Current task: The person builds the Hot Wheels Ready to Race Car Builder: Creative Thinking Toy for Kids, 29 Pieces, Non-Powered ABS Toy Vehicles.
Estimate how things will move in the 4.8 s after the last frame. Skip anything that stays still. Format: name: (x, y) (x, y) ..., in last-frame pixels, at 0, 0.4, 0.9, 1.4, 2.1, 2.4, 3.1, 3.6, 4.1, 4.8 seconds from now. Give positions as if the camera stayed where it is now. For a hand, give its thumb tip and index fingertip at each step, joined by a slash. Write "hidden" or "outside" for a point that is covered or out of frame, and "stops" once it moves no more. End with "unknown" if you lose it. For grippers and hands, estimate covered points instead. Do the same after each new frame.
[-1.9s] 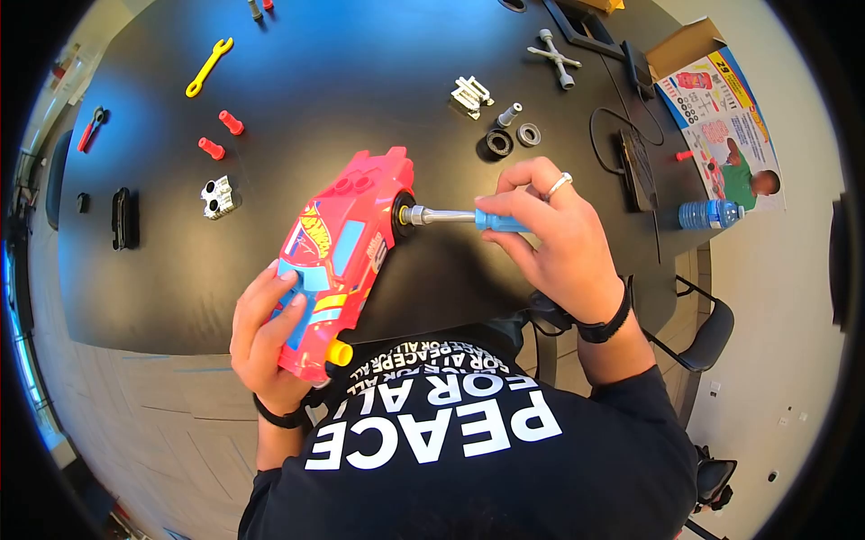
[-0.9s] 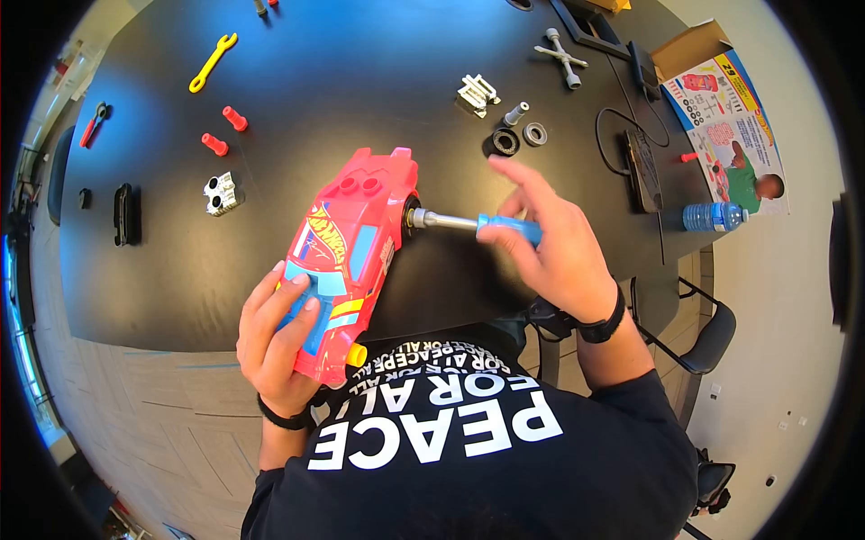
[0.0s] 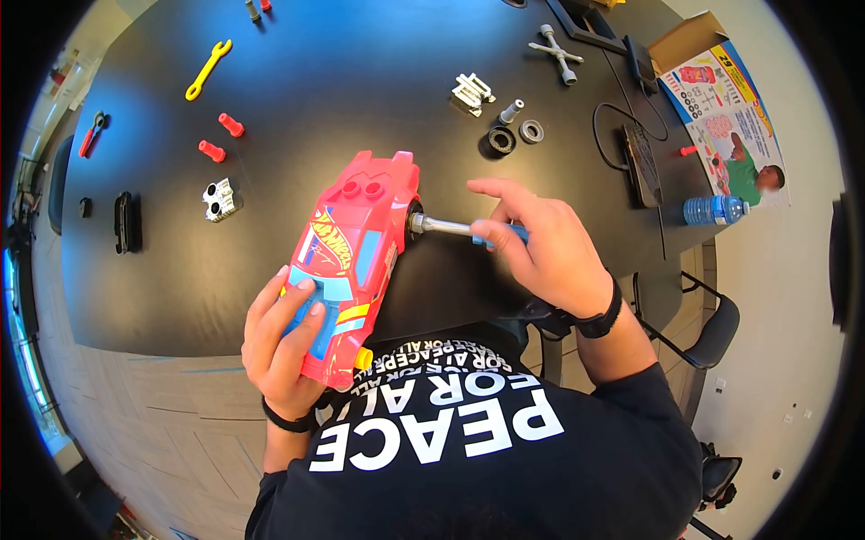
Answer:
red toy car body: (351, 265) (357, 264) (357, 266) (355, 263) (338, 238) (359, 229) (342, 230) (359, 207) (346, 228) (338, 228)
blue-handled toy screwdriver: (484, 232) (485, 234) (484, 240) (494, 213) (541, 131) (456, 303) (513, 143) (429, 309) (554, 135) (503, 162)
gray toy bolt: (416, 223) (420, 223) (422, 228) (420, 225) (398, 177) (425, 167) (401, 167) (417, 150) (403, 160) (396, 153)
gray toy bolt: (511, 111) (511, 111) (511, 111) (511, 111) (504, 99) (391, 325) (510, 111) (375, 243) (552, 100) (487, 123)
black toy tire: (500, 139) (500, 139) (500, 139) (500, 139) (500, 139) (500, 139) (499, 142) (355, 305) (325, 311) (317, 304)
gray wheel rim ring: (531, 131) (531, 131) (531, 131) (531, 131) (531, 131) (531, 131) (531, 131) (531, 131) (531, 131) (433, 211)
left hand: (351, 322)/(321, 302) (352, 321)/(324, 304) (354, 324)/(331, 309) (347, 320)/(322, 305) (349, 310)/(294, 277) (370, 297)/(325, 258) (356, 303)/(302, 272) (370, 290)/(321, 259) (356, 303)/(304, 269) (349, 309)/(294, 261)
right hand: (475, 243)/(476, 188) (468, 250)/(479, 218) (466, 247)/(474, 236) (489, 223)/(490, 204) (500, 140)/(487, 108) (422, 338)/(382, 330) (496, 159)/(500, 117) (397, 307)/(351, 268) (516, 143)/(537, 98) (470, 184)/(479, 134)

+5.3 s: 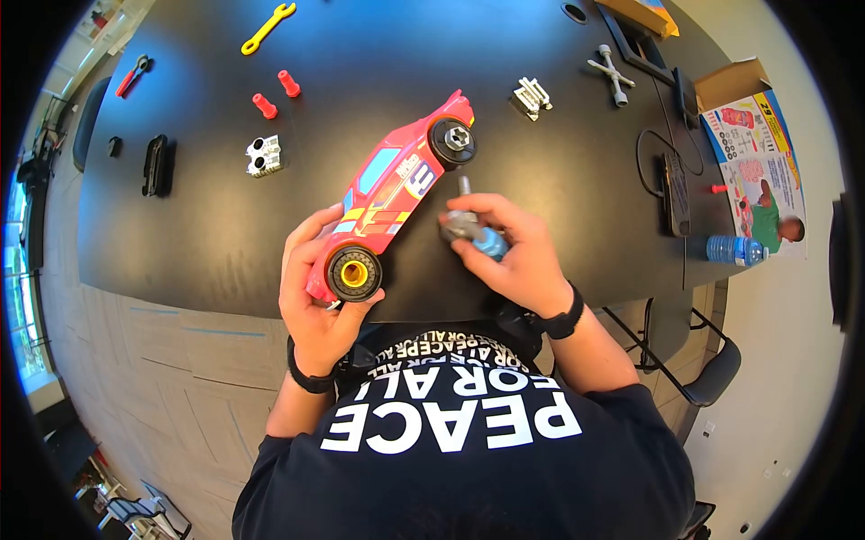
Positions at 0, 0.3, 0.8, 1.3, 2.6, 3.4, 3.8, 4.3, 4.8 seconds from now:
red toy car body: (388, 200) (404, 202) (409, 201) (430, 202) (412, 205) (381, 194) (383, 193) (392, 197) (403, 204)
blue-handled toy screwdriver: (487, 240) (542, 238) (498, 271) (447, 328) (478, 273) (489, 276) (490, 275) (492, 286) (491, 299)
gray toy bolt: (457, 138) (473, 142) (483, 153) (510, 173) (479, 160) (439, 151) (439, 151) (451, 157) (462, 167)
gray toy bolt: (465, 188) (485, 211) (426, 222) (393, 272) (444, 294) (430, 270) (431, 267) (435, 278) (441, 287)
black toy tire: (354, 274) (374, 276) (386, 286) (406, 307) (431, 294) (422, 269) (424, 266) hidden hidden
gray wheel rim ring: (457, 225) (473, 252) (408, 291) (404, 315) (437, 295) (426, 269) (428, 267) hidden hidden
left hand: (385, 282)/(336, 226) (407, 290)/(354, 231) (418, 308)/(362, 235) (426, 302)/(382, 240) (410, 281)/(391, 233) (381, 264)/(378, 228) (387, 266)/(381, 229) (392, 269)/(389, 234) (399, 274)/(397, 243)
right hand: (460, 248)/(451, 207) (477, 255)/(481, 218) (423, 271)/(421, 251) (437, 297)/(400, 297) (431, 318)/(447, 283) (489, 282)/(475, 242) (491, 272)/(490, 241) (487, 282)/(482, 249) (475, 309)/(482, 296)

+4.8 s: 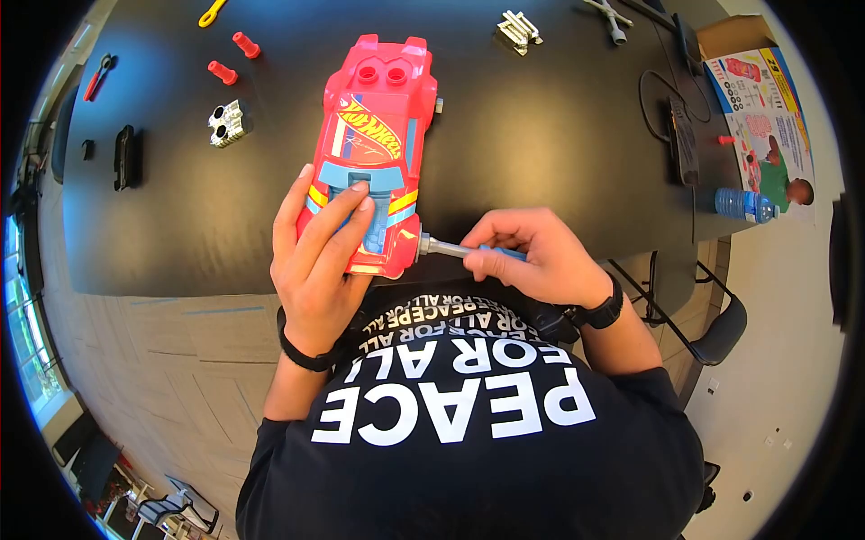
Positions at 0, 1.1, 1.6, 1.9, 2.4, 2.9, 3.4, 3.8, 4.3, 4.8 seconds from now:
red toy car body: (374, 153) (378, 172) (376, 166) (376, 165) (386, 168) (385, 169) (380, 161) (369, 149) (373, 155) (357, 149)
blue-handled toy screwdriver: (484, 254) (484, 258) (469, 253) (479, 253) (482, 261) (485, 254) (484, 252) (483, 254) (489, 249) (506, 246)
gray toy bolt: (439, 105) (447, 119) (445, 116) (443, 114) (451, 117) (452, 114) (448, 109) (435, 105) (444, 189) (416, 202)
gray toy bolt: (424, 243) (426, 253) (423, 251) (423, 249) (427, 252) (429, 248) (427, 244) (412, 240) (317, 239) (285, 229)
left hand: (377, 232)/(369, 197) (374, 247)/(375, 213) (372, 248)/(375, 213) (372, 246)/(370, 210) (378, 247)/(377, 210) (393, 257)/(378, 210) (408, 268)/(377, 205) (393, 253)/(371, 209) (279, 230)/(300, 194) (209, 138)/(218, 86)
right hand: (466, 267)/(473, 251) (460, 269)/(461, 241) (462, 250)/(457, 251) (458, 266)/(451, 254) (462, 244)/(457, 261) (461, 269)/(455, 263) (459, 266)/(451, 260) (463, 269)/(457, 258) (462, 265)/(465, 251) (477, 264)/(482, 251)

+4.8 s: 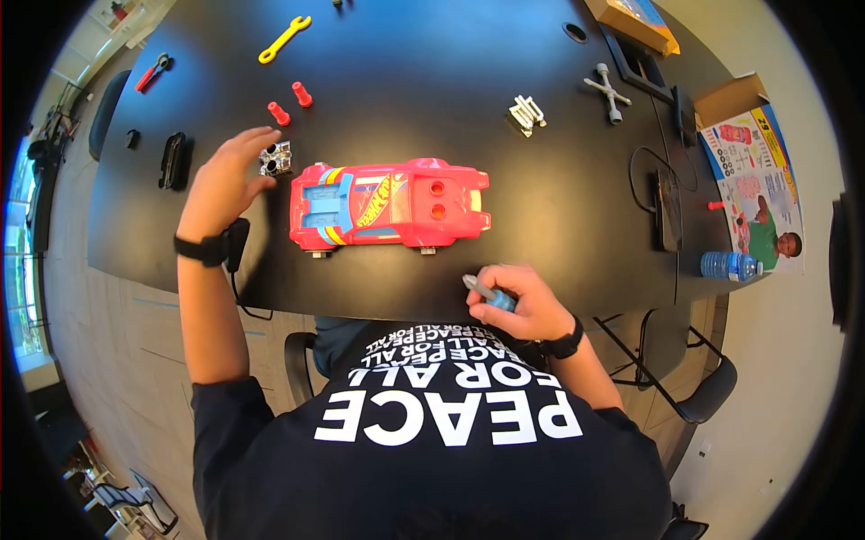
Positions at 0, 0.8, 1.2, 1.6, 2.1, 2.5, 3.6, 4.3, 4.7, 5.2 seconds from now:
red toy car body: (388, 207) (388, 207) (388, 207) (388, 207) (388, 207) (388, 207) (387, 217) (392, 220) (393, 222) (396, 226)
blue-handled toy screwdriver: (496, 297) (490, 210) (477, 198) (551, 191) (569, 209) (567, 172) (455, 165) (485, 162) (461, 178) (453, 190)
chrome engine piece with two holes: (276, 158) (439, 192) (432, 195) (440, 218) stops
red toy bolt: (278, 113) (278, 113) (278, 113) (270, 124) (261, 136) (411, 148) hidden hidden hidden (448, 204)
left hand: (261, 168)/(277, 126) (437, 215)/(407, 185) (415, 245)/(423, 169) (298, 141)/(306, 86) (253, 140)/(256, 125) (423, 165)/(420, 148) (446, 196)/(442, 178) (443, 206)/(448, 186) (436, 205)/(450, 186) (440, 214)/(462, 190)
right hand: (471, 310)/(477, 299) (447, 214)/(457, 169) (447, 215)/(448, 169) (528, 186)/(526, 153) (551, 205)/(560, 169) (559, 179)/(562, 150) (488, 159)/(482, 148) (469, 162)/(467, 127) (451, 178)/(473, 157) (463, 168)/(472, 147)

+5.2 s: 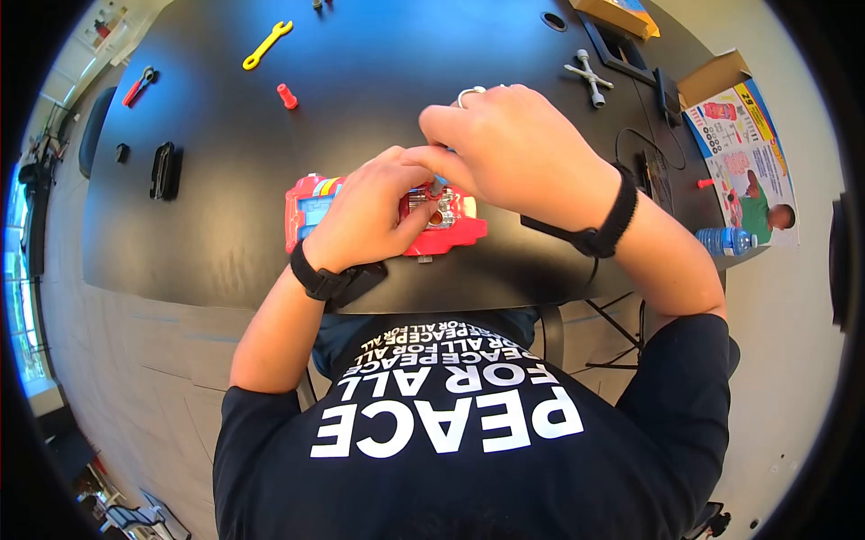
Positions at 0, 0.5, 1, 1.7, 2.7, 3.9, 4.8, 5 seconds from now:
blue-handled toy screwdriver: (439, 175) (442, 174) (457, 182) (432, 168) (462, 168) (542, 196) (456, 186) (452, 186)
red toy bolt: (286, 97) (286, 97) (286, 97) (286, 97) (286, 97) (423, 216) (424, 209) (427, 209)
left hand: (428, 202)/(449, 177) (433, 201)/(437, 191) (430, 197)/(448, 178) (436, 195)/(438, 186) (410, 211)/(423, 159) (422, 216)/(433, 201) (440, 223)/(436, 180) (435, 224)/(436, 191)
right hand: (448, 154)/(455, 132) (444, 183)/(456, 154) (643, 174)/(638, 206) (675, 233)/(667, 190) (495, 169)/(474, 142) (550, 202)/(561, 130) (465, 190)/(454, 141) (458, 185)/(440, 145)

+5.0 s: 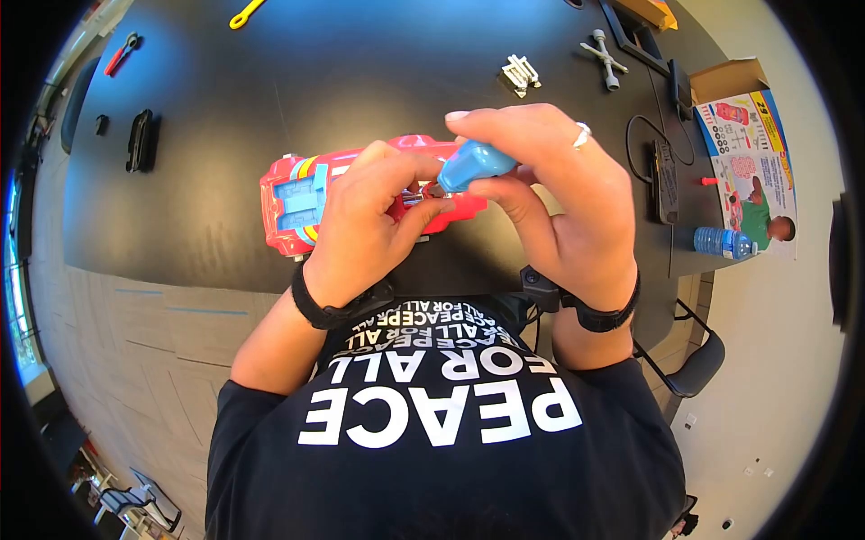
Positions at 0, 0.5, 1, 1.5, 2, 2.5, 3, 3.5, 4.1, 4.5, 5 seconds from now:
red toy car body: (370, 194) (362, 193) (370, 194) (362, 196) (370, 194) (382, 192) (381, 183) (381, 183) (389, 183) (392, 181) (406, 177)
blue-handled toy screwdriver: (470, 167) (466, 180) (470, 178) (464, 205) (493, 180) (550, 78) (551, 120) (461, 251) (460, 217) (483, 210) (589, 192)
red toy bolt: (434, 190) hidden hidden hidden hidden hidden (455, 189) stops
chrome engine piece with pipes: (520, 74) (520, 74) (520, 74) (520, 74) (520, 74) (520, 74) (503, 99) (416, 204) (323, 190) (332, 188) hidden
left hand: (437, 203)/(441, 167) (430, 199)/(451, 177) (430, 195)/(446, 172) (433, 206)/(453, 187) (437, 206)/(458, 178) (442, 206)/(466, 177) (440, 187)/(421, 122) (443, 251)/(421, 148) (339, 215)/(328, 147) (329, 229)/(333, 160) (379, 240)/(384, 143)
right hand: (475, 166)/(460, 117) (416, 217)/(439, 144) (398, 216)/(447, 110) (419, 242)/(446, 148) (435, 191)/(465, 140) (533, 76)/(542, 52) (490, 130)/(510, 54) (406, 240)/(429, 210) (426, 220)/(434, 170) (442, 210)/(450, 162) (564, 181)/(577, 157)

